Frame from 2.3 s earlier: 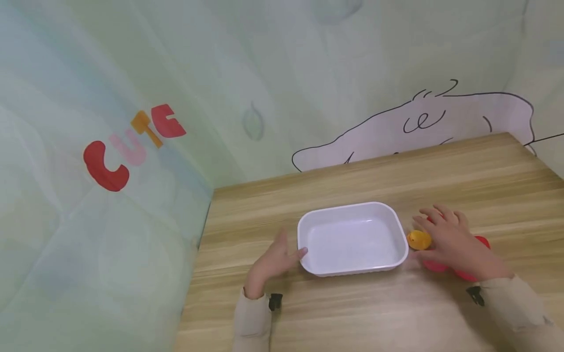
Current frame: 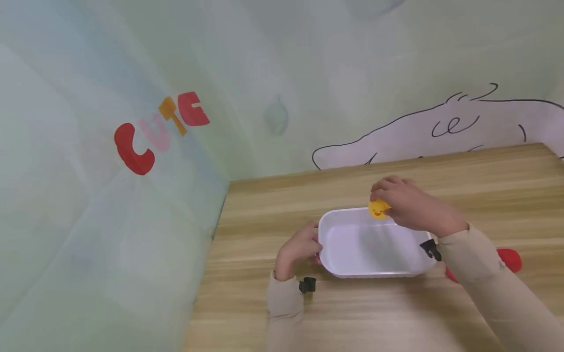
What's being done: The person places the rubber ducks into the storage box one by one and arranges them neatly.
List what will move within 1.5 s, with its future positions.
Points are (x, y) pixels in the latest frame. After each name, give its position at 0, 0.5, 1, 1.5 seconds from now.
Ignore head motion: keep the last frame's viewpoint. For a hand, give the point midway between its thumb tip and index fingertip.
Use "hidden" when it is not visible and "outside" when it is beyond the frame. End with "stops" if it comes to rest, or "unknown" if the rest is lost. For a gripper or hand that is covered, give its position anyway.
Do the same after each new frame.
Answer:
yellow rubber duck: (380, 208) (348, 219) (338, 236) (341, 235)
right hand: (367, 209) (338, 218) (328, 232) (334, 228)

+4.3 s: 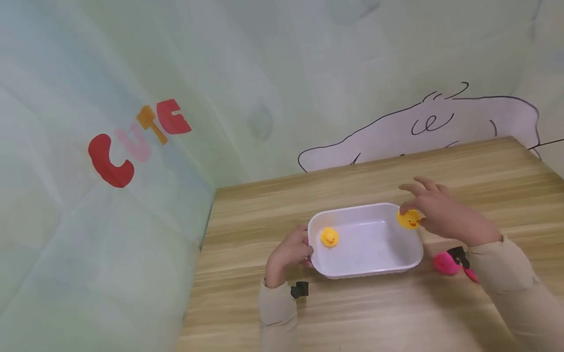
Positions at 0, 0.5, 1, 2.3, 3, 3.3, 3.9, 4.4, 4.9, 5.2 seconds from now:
yellow rubber duck: (410, 219) (378, 222) (355, 231) (354, 236) stops
red rubber duck: (446, 224) (446, 224) (446, 224) (446, 224) (446, 224) (449, 225) (450, 226) (448, 216) (411, 216) (389, 226)
right hand: (400, 219) (368, 220) (346, 229) (375, 217) (437, 218) (439, 221) (437, 225) (435, 215) (401, 217) (379, 227)

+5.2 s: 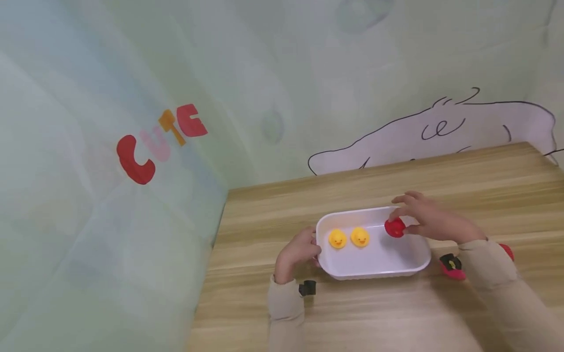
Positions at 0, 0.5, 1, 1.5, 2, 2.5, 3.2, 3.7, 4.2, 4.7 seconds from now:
pink rubber duck: (454, 272) (454, 272) (454, 272) (454, 272) (455, 267) (449, 251) (383, 231) (349, 255) (343, 260) (344, 260)
right hand: (386, 229) (376, 233) (382, 230) (420, 245) (438, 264) (432, 253) (371, 235) (336, 256) (330, 258) (342, 251)

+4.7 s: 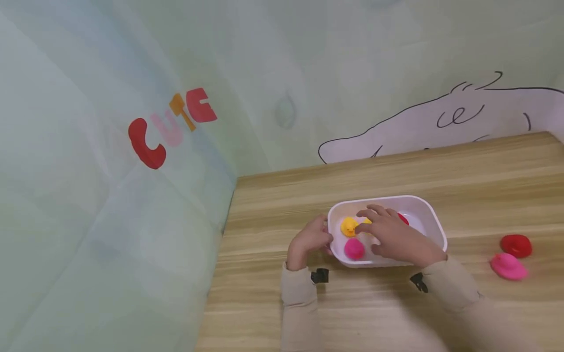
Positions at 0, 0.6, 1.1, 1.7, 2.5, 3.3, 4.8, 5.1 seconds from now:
pink rubber duck: (509, 267) (509, 267) (509, 267) (502, 264) (473, 244) (394, 240) (380, 246) (380, 246)
right hand: (352, 240) (423, 241) (485, 253) (488, 258) (455, 244) (380, 242) (432, 218) (478, 221)

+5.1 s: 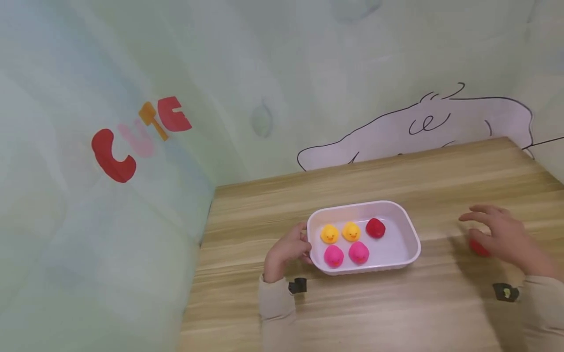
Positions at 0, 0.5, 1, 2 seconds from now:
red rubber duck: (478, 245) (482, 245) (481, 245) (395, 240)
right hand: (448, 225) (471, 242) (470, 244) (384, 240)

